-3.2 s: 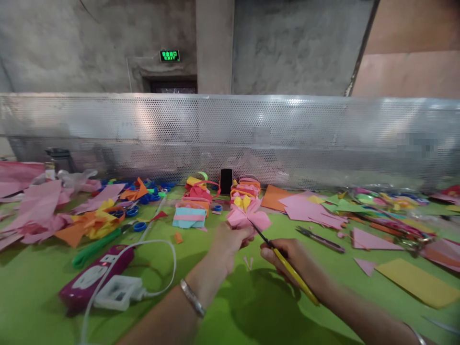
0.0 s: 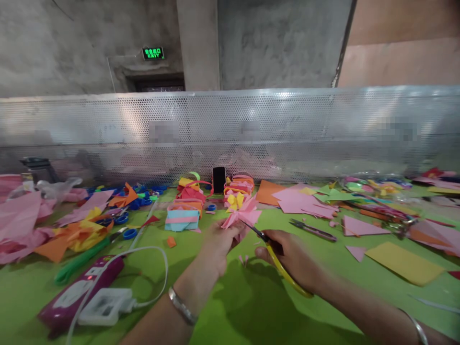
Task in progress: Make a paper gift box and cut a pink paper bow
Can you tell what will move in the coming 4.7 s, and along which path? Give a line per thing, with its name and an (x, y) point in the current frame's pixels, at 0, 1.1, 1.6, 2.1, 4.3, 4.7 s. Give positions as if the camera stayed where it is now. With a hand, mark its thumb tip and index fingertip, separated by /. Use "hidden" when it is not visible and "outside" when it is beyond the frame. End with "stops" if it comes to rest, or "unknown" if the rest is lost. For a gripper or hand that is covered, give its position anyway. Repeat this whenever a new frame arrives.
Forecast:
pink paper bow: (241, 216) (239, 217) (240, 217) (243, 220) (249, 227) (236, 216)
yellow-handled scissors: (275, 255) (276, 254) (274, 254) (273, 253) (282, 233) (288, 237)
right hand: (254, 249)/(262, 252) (256, 248)/(268, 257) (254, 248)/(269, 257) (253, 248)/(268, 256) (264, 238)/(263, 224) (266, 230)/(264, 230)

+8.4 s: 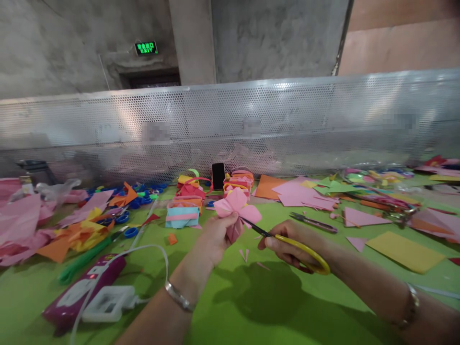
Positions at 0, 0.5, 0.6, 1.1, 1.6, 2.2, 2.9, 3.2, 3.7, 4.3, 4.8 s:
pink paper bow: (236, 211) (238, 210) (238, 210) (238, 210) (238, 209) (239, 209) (241, 209) (240, 209) (227, 203) (250, 216) (233, 209)
yellow-handled scissors: (286, 241) (286, 241) (286, 242) (286, 242) (285, 242) (285, 242) (285, 243) (284, 242) (287, 241) (286, 222) (284, 226)
left hand: (239, 214)/(239, 216) (239, 212)/(240, 214) (239, 213)/(240, 215) (240, 212)/(240, 215) (241, 212)/(241, 213) (253, 222)/(245, 219) (254, 227)/(244, 222) (254, 227)/(246, 219) (241, 218)/(236, 214) (260, 232)/(257, 224) (241, 224)/(237, 216)
right hand: (262, 242)/(275, 259) (261, 243)/(265, 254) (260, 244)/(266, 254) (261, 247)/(271, 256) (260, 243)/(272, 256) (260, 245)/(264, 253) (258, 245)/(278, 254) (259, 247)/(272, 255) (268, 250)/(263, 242) (266, 226)/(268, 212) (264, 224)/(269, 223)

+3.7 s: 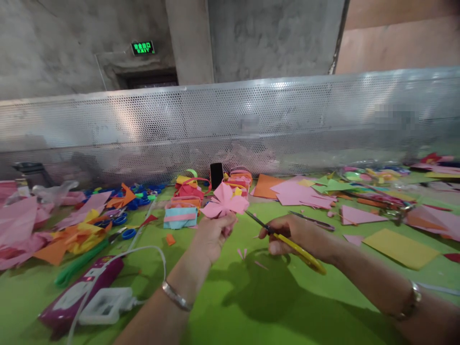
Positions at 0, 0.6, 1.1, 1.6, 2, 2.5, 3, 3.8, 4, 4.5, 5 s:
pink paper bow: (225, 203) (248, 216) (231, 209) (220, 204) (226, 207) (228, 208) (229, 209) (231, 211) stops
yellow-handled scissors: (285, 241) (284, 221) (281, 226) (272, 247) stops
left hand: (239, 218)/(233, 214) (258, 232)/(254, 224) (239, 224)/(234, 216) (233, 215)/(226, 215) (239, 218)/(233, 214) (242, 220)/(236, 216) (244, 220)/(237, 217) (242, 222)/(235, 217) (244, 223)/(236, 216) (246, 226)/(238, 223) (247, 225)/(238, 223)
right hand: (265, 249)/(261, 242) (263, 225)/(265, 211) (261, 224)/(266, 222) (252, 245)/(264, 253) stops

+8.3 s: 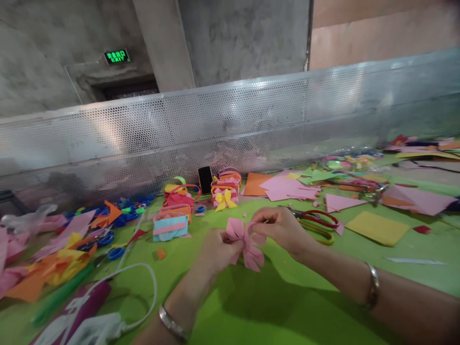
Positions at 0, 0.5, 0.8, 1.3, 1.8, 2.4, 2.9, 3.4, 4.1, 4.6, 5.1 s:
pink paper bow: (244, 242) (248, 249) (250, 252) (252, 255) (253, 253) (249, 246) (246, 236) (244, 238) (233, 233) (237, 242) (246, 247)
right hand: (252, 227)/(252, 232) (271, 199)/(266, 195) (247, 232)/(245, 234) (246, 240)/(252, 246) (267, 213)/(261, 202) (257, 214)/(254, 216) (251, 237)/(243, 220) (251, 237)/(242, 222) (299, 199)/(297, 196) (309, 226)/(305, 222) (250, 246)/(246, 248)

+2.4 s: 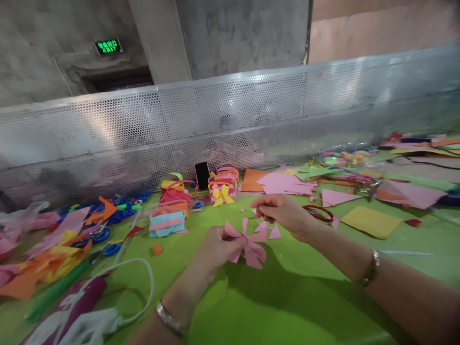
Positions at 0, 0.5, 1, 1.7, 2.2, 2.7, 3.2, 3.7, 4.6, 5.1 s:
pink paper bow: (246, 241) (243, 232) (241, 233) (230, 228) (234, 237) (243, 242) (240, 217) (228, 216) (214, 214) (223, 218)
yellow-handled scissors: (303, 222) (303, 222) (303, 222) (303, 222) (303, 222) (303, 222) (303, 222) (303, 222) (284, 229) (252, 229)
left hand: (249, 241)/(249, 245) (249, 236)/(247, 234) (250, 239)/(248, 231) (236, 228)/(234, 226) (237, 235)/(234, 231) (245, 243)/(243, 239) (245, 225)/(243, 225) (231, 222)/(228, 219) (219, 218)/(216, 219) (229, 224)/(229, 222)
right hand: (255, 209)/(251, 212) (248, 232)/(240, 216) (248, 233)/(240, 218) (296, 195)/(294, 192) (305, 221)/(301, 217) (247, 241)/(243, 243) (241, 222)/(245, 225) (288, 198)/(287, 203) (259, 203)/(266, 219) (239, 228)/(253, 240)

